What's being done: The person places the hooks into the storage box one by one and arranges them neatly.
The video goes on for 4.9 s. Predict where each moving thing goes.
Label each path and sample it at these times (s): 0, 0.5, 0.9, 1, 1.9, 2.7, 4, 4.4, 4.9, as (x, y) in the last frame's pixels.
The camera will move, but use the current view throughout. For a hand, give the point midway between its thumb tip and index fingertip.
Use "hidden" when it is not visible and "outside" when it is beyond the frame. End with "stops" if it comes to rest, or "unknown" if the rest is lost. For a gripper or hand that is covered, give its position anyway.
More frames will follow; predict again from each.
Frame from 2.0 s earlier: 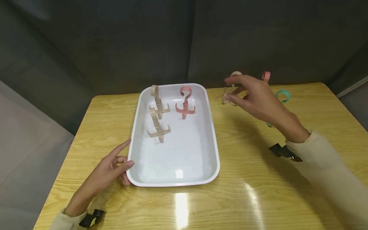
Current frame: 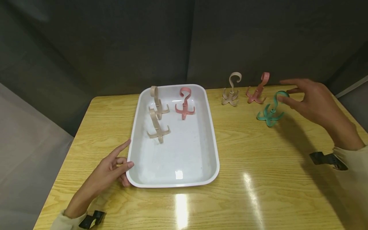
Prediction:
green plastic hook: (273, 111) (273, 111) (273, 112) (273, 112) (272, 109) (265, 107) (239, 103) (233, 103) (221, 105)
right hand: (282, 91) (284, 95) (283, 95) (283, 95) (284, 95) (278, 91) (251, 87) (242, 85) (229, 88)

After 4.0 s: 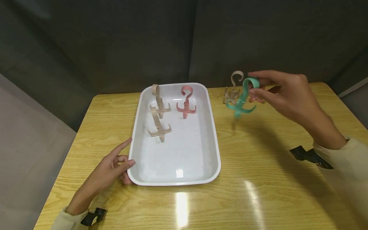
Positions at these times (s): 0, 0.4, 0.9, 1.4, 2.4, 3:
green plastic hook: (241, 102) (235, 101) (223, 104) (210, 105) (195, 116) hidden
right hand: (254, 86) (245, 84) (231, 86) (217, 89) (199, 104) unknown

